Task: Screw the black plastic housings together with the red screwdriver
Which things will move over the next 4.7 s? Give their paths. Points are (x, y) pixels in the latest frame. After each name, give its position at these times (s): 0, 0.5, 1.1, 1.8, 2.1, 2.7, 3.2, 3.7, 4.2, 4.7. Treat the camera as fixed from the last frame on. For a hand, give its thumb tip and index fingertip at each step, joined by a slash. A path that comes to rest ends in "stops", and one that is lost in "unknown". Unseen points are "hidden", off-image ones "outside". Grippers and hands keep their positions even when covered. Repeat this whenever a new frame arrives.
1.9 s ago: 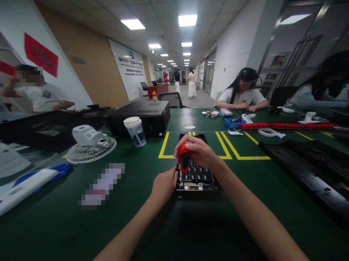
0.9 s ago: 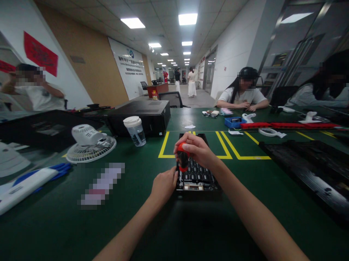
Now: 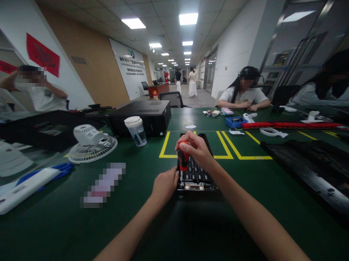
right hand: (181, 145)/(182, 146) (181, 143)/(184, 145) (181, 142)/(185, 144) (179, 143)/(187, 145) (179, 143)/(187, 144) (177, 144)/(185, 147) (178, 143)/(187, 148) (181, 142)/(190, 146) (179, 143)/(186, 141) (183, 141)/(185, 143)

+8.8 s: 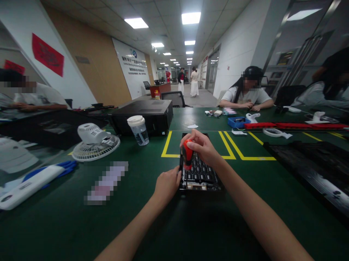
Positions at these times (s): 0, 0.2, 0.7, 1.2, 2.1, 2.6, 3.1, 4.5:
right hand: (189, 143)/(192, 143) (187, 144)/(192, 143) (186, 146)/(192, 143) (185, 146)/(192, 142) (184, 148)/(192, 141) (182, 148)/(193, 141) (181, 147)/(193, 141) (183, 147)/(181, 146)

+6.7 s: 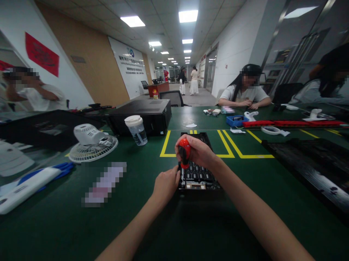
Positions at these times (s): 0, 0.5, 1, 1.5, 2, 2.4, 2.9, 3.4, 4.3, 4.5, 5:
right hand: (188, 138)/(179, 145) (188, 139)/(180, 145) (187, 141)/(182, 145) (186, 142)/(183, 144) (186, 142)/(186, 144) (185, 141)/(187, 142) (185, 144)/(187, 142) (183, 147)/(186, 142) (178, 152)/(187, 145) (176, 155)/(186, 146) (177, 150)/(189, 145)

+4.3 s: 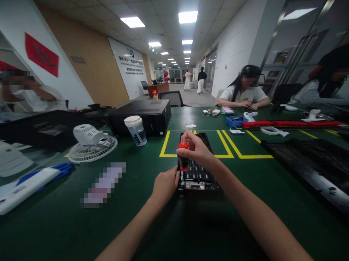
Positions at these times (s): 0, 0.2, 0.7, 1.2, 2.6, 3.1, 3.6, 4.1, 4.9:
right hand: (177, 153)/(186, 145) (175, 156)/(185, 146) (176, 151)/(188, 145) (175, 150)/(178, 140) (179, 149)/(180, 149) (188, 141)/(177, 147) (187, 142)/(179, 148) (188, 142)/(181, 147) (188, 141)/(181, 145)

